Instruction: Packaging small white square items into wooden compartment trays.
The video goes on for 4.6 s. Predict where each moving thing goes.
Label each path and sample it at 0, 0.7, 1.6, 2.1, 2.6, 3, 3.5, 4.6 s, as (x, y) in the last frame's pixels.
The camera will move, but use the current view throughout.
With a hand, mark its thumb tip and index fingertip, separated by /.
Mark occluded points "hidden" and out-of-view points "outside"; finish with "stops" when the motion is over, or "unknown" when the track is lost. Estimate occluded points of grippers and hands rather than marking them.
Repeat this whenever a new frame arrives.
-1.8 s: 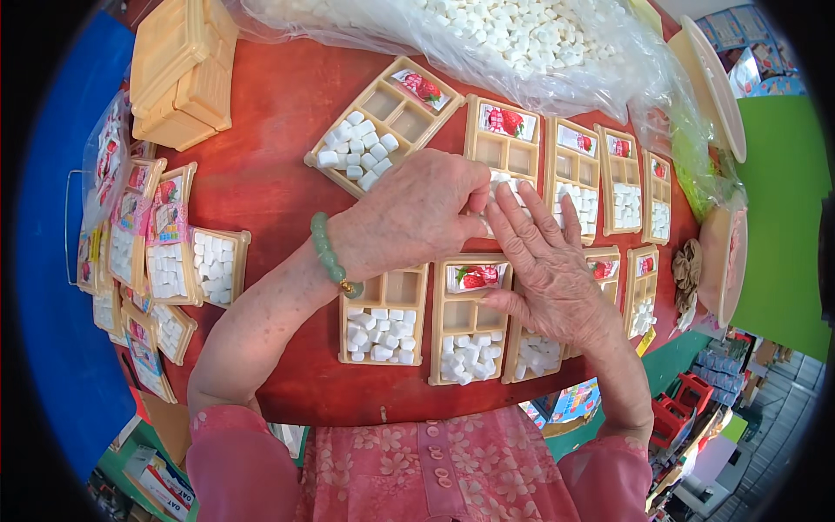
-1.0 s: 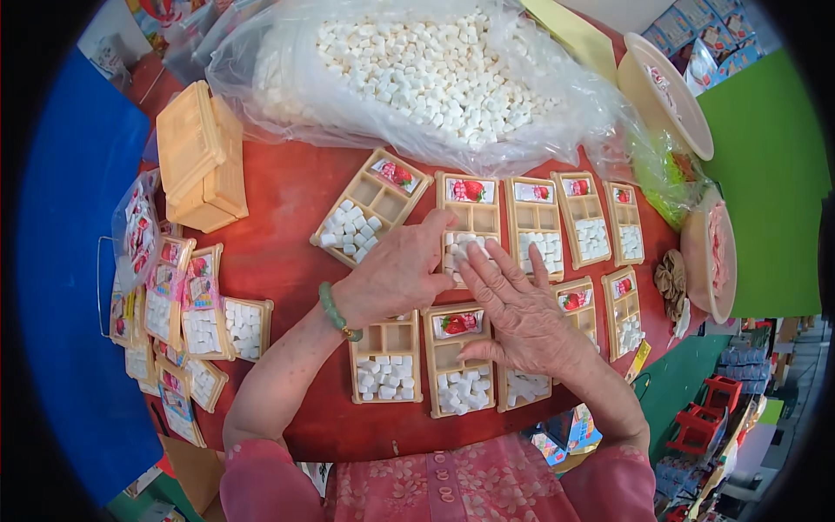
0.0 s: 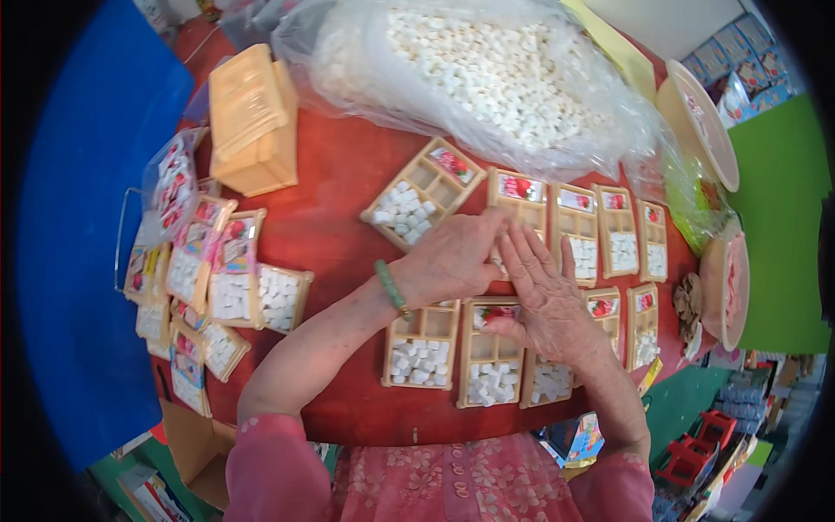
left hand: (492, 265)/(502, 218) (379, 190)/(373, 171) (389, 197)/(395, 177) (381, 230)/(398, 207) (388, 236)/(395, 213) (394, 247)/(395, 207) (393, 244)/(401, 205) (399, 236)/(402, 209)
right hand: (482, 333)/(504, 236) (488, 321)/(500, 237) (442, 216)/(437, 206) (445, 221)/(446, 211) (451, 245)/(452, 230) (455, 238)/(454, 227) (457, 249)/(455, 238) (455, 244)/(453, 230)

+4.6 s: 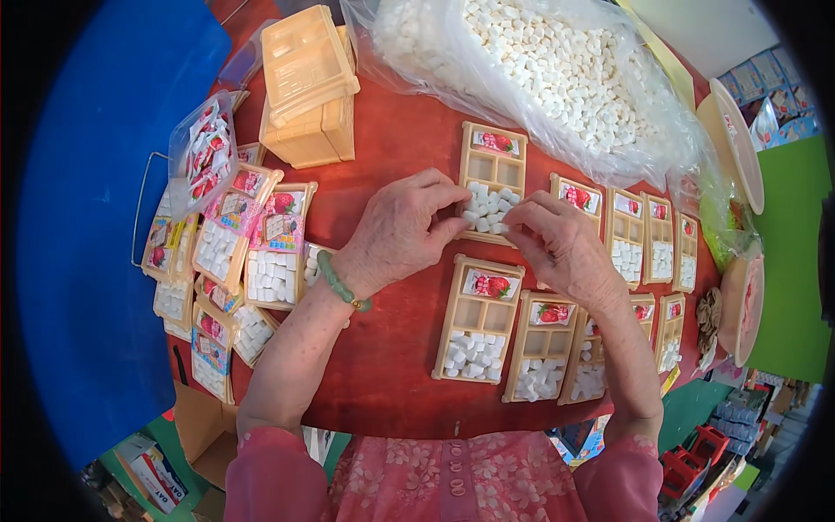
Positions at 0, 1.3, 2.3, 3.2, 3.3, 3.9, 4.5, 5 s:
left hand: (459, 223)/(465, 195) (471, 234)/(481, 146) (476, 231)/(481, 143) (477, 233)/(485, 146) (476, 236)/(486, 148) (475, 238)/(483, 171) (474, 234)/(492, 165) (475, 235)/(492, 164)
right hand: (515, 237)/(515, 223) (466, 289)/(476, 185) (476, 276)/(471, 204) (494, 233)/(488, 218) (505, 222)/(501, 211) (506, 226)/(502, 217) (488, 223)/(480, 215) (484, 232)/(481, 225)

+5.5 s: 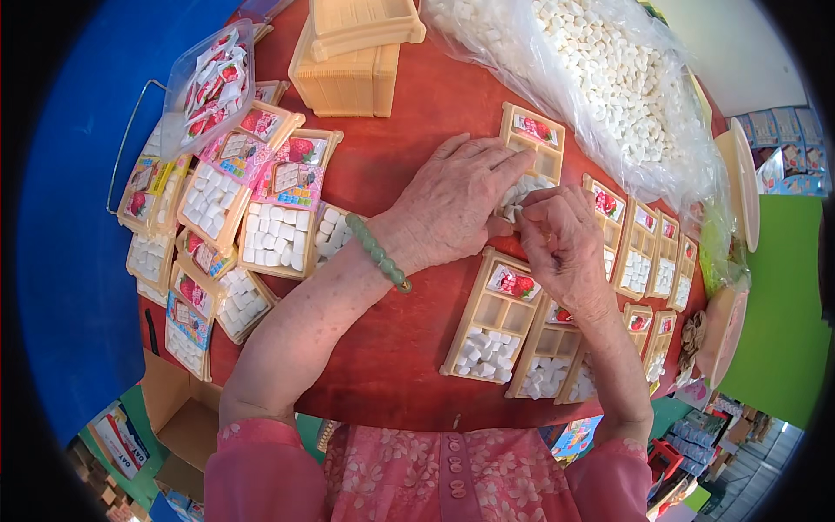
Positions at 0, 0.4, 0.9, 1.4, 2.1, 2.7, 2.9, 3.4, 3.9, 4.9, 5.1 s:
left hand: (501, 224)/(534, 153) (499, 223)/(533, 155) (502, 225)/(533, 157) (492, 224)/(519, 167) (494, 224)/(520, 165) stops
right hand: (526, 226)/(527, 219) (514, 221)/(519, 215) (518, 228)/(513, 212) (557, 236)/(555, 212) (543, 219)/(549, 208) (540, 211)/(544, 203) (543, 208)/(548, 202) (545, 216)/(548, 205) (546, 207)/(548, 200) (538, 209)/(536, 197) (544, 208)/(541, 197)

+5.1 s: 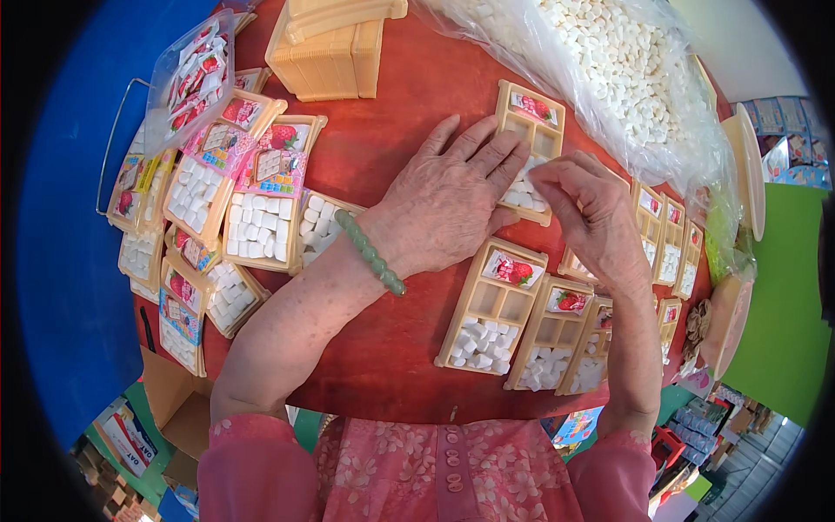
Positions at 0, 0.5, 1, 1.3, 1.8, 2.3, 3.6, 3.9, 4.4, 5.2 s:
right hand: (543, 191)/(539, 178) (512, 247)/(531, 171) (511, 259)/(543, 163) unknown

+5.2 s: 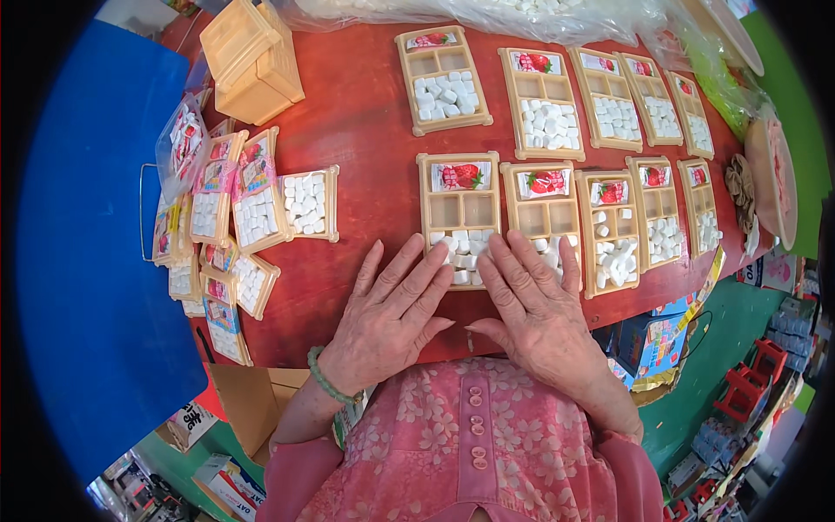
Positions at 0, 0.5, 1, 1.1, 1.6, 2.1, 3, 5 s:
left hand: (443, 324)/(451, 268) (444, 315)/(446, 261) (447, 295)/(463, 239) (446, 294)/(460, 237) (446, 302)/(434, 232) (451, 303)/(455, 248) (456, 299)/(444, 232) (429, 269)/(449, 220)
right hand: (480, 330)/(484, 260) (489, 333)/(486, 283) (505, 307)/(503, 282) (506, 298)/(504, 278) (492, 288)/(492, 277) (489, 283)/(486, 270) (485, 280)/(483, 265) (478, 283)/(466, 268)

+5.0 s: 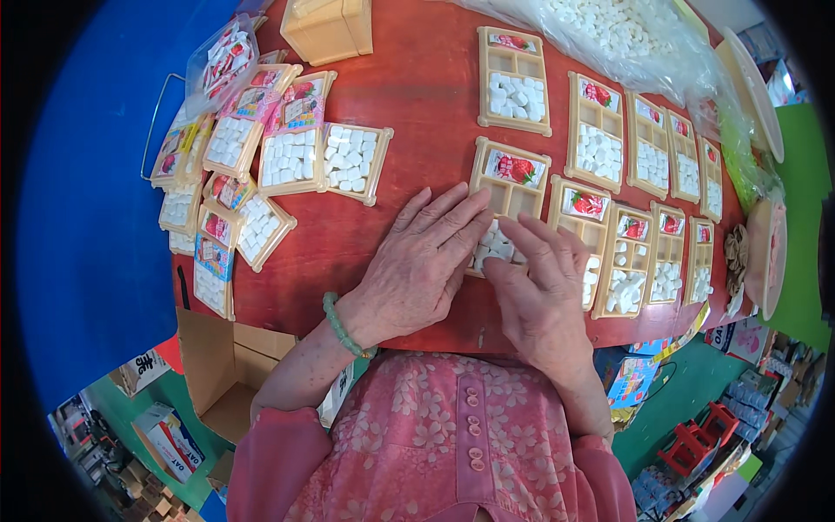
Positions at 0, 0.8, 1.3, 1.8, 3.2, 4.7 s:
left hand: (454, 257)/(488, 213) (460, 257)/(491, 208) (468, 264)/(492, 207) (473, 267)/(499, 206) (469, 292)/(487, 270) (487, 273)/(481, 261)
right hand: (500, 282)/(495, 264) (509, 273)/(513, 252) (499, 280)/(503, 268) (525, 269)/(524, 250) (502, 248)/(500, 226) (526, 276)/(529, 261)

